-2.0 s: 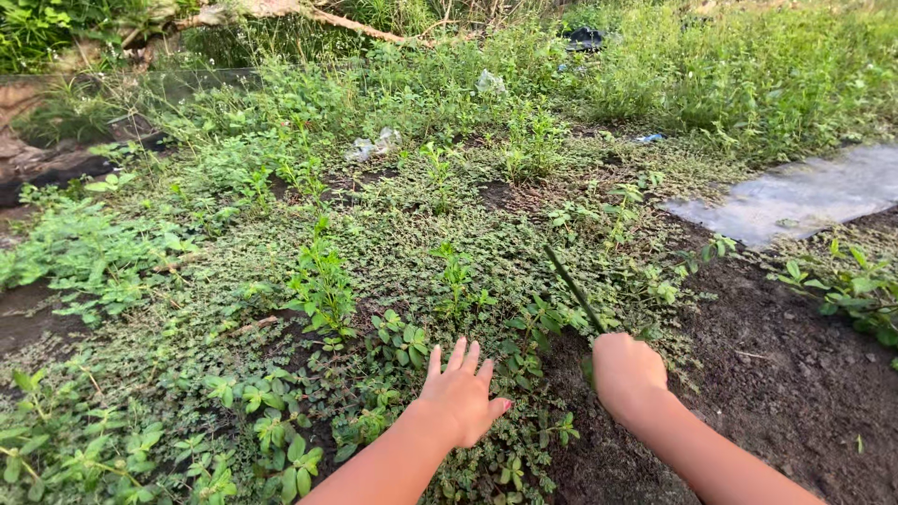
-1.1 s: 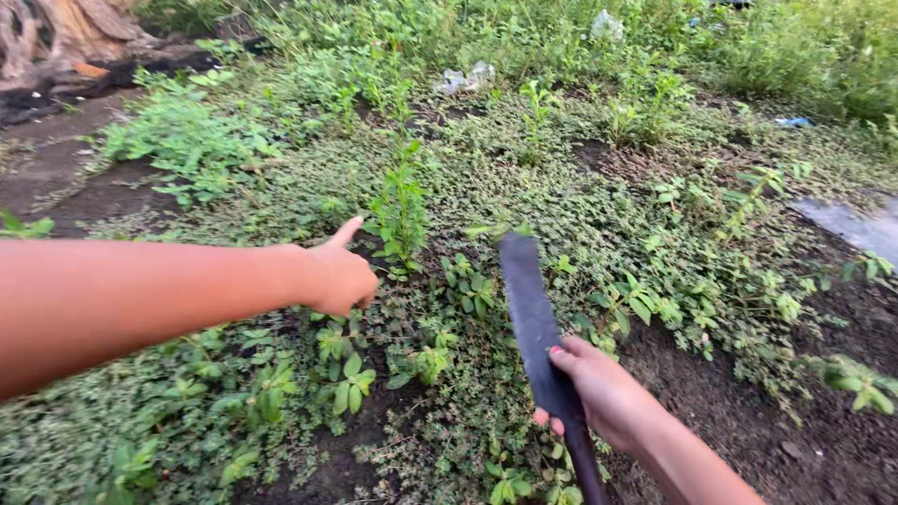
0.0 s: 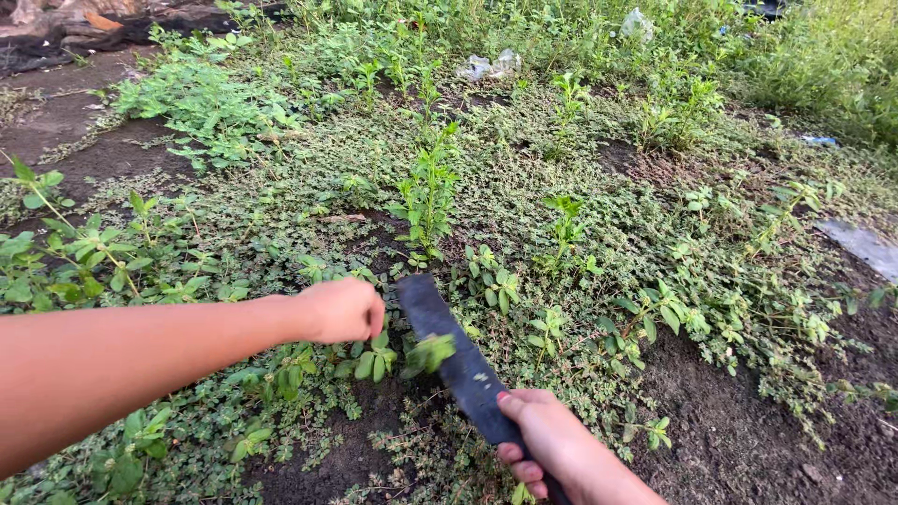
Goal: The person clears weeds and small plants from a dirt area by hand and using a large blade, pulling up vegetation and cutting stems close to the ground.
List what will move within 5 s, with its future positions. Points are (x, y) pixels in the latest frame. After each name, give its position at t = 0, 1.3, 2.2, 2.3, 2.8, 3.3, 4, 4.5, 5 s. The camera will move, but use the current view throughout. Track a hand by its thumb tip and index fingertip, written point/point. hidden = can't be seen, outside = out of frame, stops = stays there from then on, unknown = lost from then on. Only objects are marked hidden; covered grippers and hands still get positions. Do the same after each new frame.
black machete: (470, 376) (460, 377) (446, 366) (440, 359) (430, 343) (436, 343) (444, 329) (455, 340) (456, 347)
sprawling broadleaf weed clump: (393, 334) (393, 334) (394, 325) (388, 326) (377, 327) stops
left hand: (358, 334)/(370, 337) (388, 300)/(390, 286) (406, 317)/(390, 301) (406, 307)/(389, 292) (384, 292)/(377, 282) (393, 299)/(380, 293) (405, 267)/(398, 278) (390, 270)/(385, 278) (389, 274)/(378, 281)
right hand: (504, 400)/(488, 409) (473, 378)/(471, 396) (451, 367)/(464, 400) (451, 369)/(463, 388) (457, 395)/(461, 378) (466, 399)/(468, 381) (475, 383)/(472, 376) (487, 397)/(484, 372) (498, 418)/(487, 380)

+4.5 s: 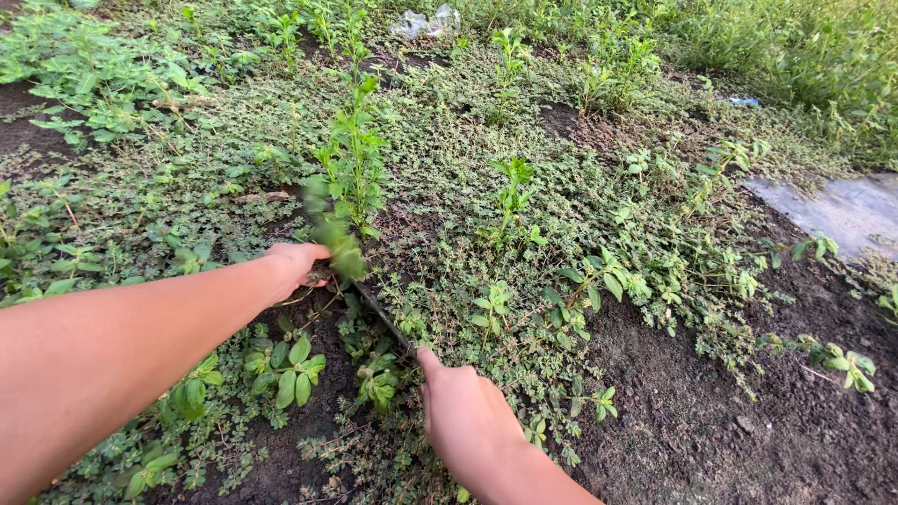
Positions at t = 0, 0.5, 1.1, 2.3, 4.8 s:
black machete: (393, 330) (394, 337) (423, 368) (357, 311) (305, 463)
sprawling broadleaf weed clump: (317, 306) (317, 308) (318, 315) (231, 353) (192, 397)
left hand: (325, 253)/(320, 262) (325, 257)/(313, 266) (321, 267)/(295, 280) (272, 287)/(256, 285) (181, 398)/(167, 381)
right hand: (430, 389)/(427, 362) (442, 412)/(431, 371) (429, 399)/(433, 371) (387, 373)/(394, 384) (348, 483)/outside

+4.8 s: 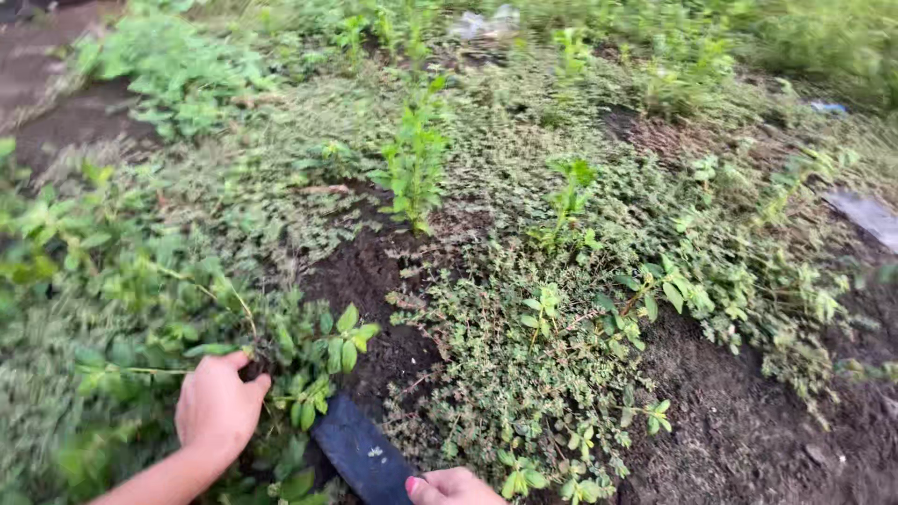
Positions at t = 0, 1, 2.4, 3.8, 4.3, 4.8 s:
black machete: (368, 456) hidden (384, 398) (358, 375) (354, 376) (374, 418)
sprawling broadleaf weed clump: (274, 379) (291, 354) (247, 359) (192, 382) (134, 322) (152, 361)
left hand: (265, 379)/(254, 361) (293, 352)/(280, 323) (269, 336)/(240, 328) (198, 333)/(182, 334) (128, 244)/(100, 249) (167, 304)/(138, 296)

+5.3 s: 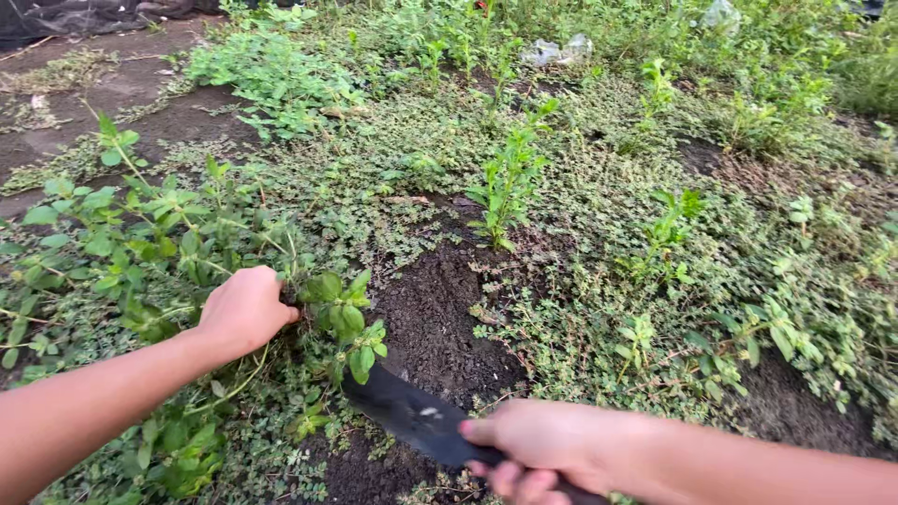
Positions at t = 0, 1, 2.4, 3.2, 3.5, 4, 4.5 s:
black machete: (424, 418) (428, 442) (425, 375) (533, 354) (487, 347) (446, 344) (445, 338)
sprawling broadleaf weed clump: (267, 353) (337, 376) (239, 313) (412, 418) (390, 417) stops
left hand: (291, 316)/(268, 307) (326, 365)/(325, 346) (259, 236)/(231, 253) (451, 372)/(434, 368) (343, 327)/(354, 326) (334, 297)/(351, 273) (355, 304)/(376, 266)
right hand: (467, 441)/(485, 478) (458, 451)/(458, 474) (472, 414)/(485, 432) (566, 367)/(583, 398) (517, 356)/(531, 382) (469, 352)/(478, 374) (464, 350)/(476, 376)

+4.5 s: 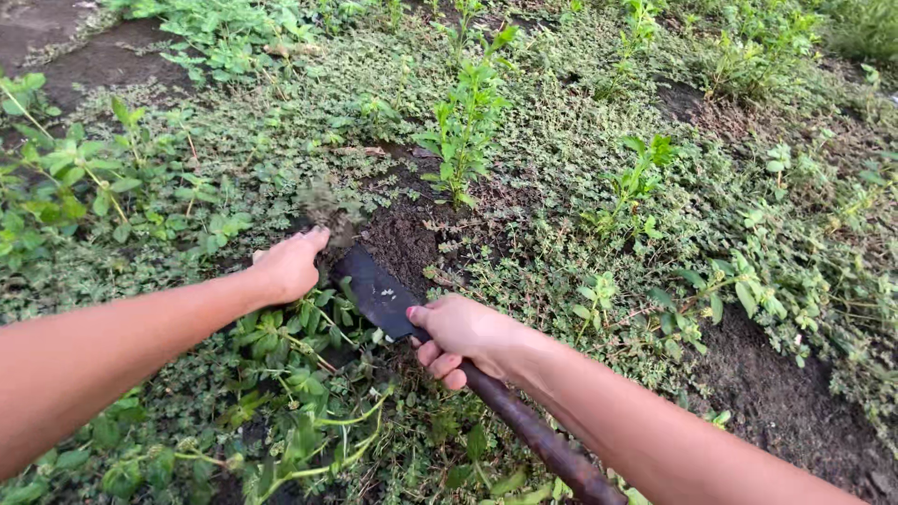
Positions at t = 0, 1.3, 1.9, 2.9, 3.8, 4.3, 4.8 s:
black machete: (389, 302) (523, 276) (509, 285) (521, 279) (574, 357) (491, 368) (492, 350)
tall narrow-leaved weed: (467, 126) (467, 126) (447, 114) (364, 237) (354, 198) (293, 393) (294, 397)
left hand: (303, 266)/(326, 225) (432, 246)/(432, 238) (432, 223)/(467, 186) (403, 179)/(397, 174) (370, 150)/(372, 160) (357, 325)/(349, 339) (378, 332)/(352, 342)
right hand: (409, 313)/(421, 340) (537, 292)/(547, 309) (522, 299)/(519, 317) (541, 295)/(541, 321) (616, 383)/(627, 426) (539, 412)/(547, 423) (546, 419)/(553, 424)

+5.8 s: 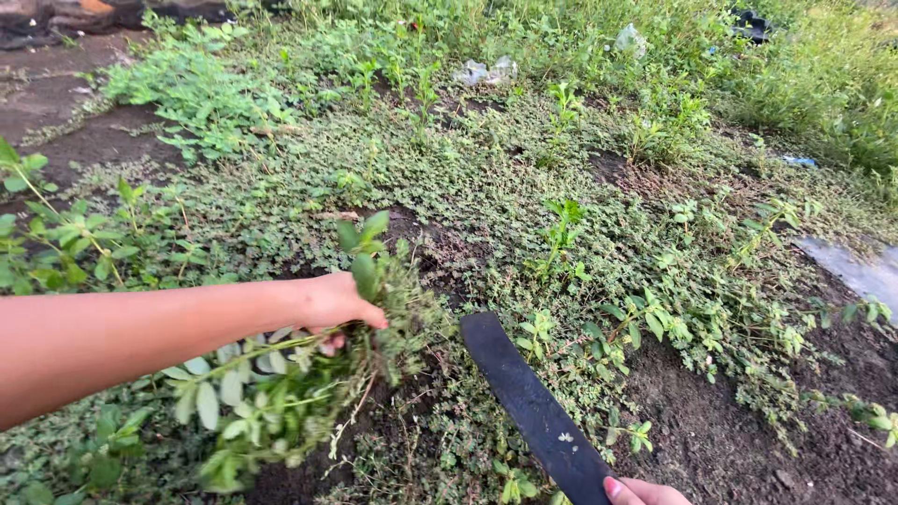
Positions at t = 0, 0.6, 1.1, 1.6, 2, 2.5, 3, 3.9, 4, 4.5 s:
black machete: (547, 421) (518, 370) (662, 218) (647, 387) (642, 423) (639, 427) (634, 469) (606, 487) (599, 483) (610, 438)
sprawling broadleaf weed clump: (323, 358) (364, 344) (505, 324) outside stops
tall narrow-leaved weed: (288, 414) (326, 401) (448, 362) (861, 481) stops
left hand: (383, 325)/(366, 327) (431, 306)/(418, 304) (554, 293)/(534, 288) (485, 338)/(469, 326) (522, 429)/(526, 403) (495, 414)/(511, 404) (496, 397)/(501, 402) (506, 355)/(508, 354) (505, 358)/(508, 358) (511, 368)/(514, 365)
right hand: (604, 474)/(598, 480) (555, 408)/(545, 427) (714, 265)/(702, 289) (708, 431)/(697, 447) (700, 475)/(687, 485) (712, 490)/(703, 497) outside outside outside (668, 490)/outside

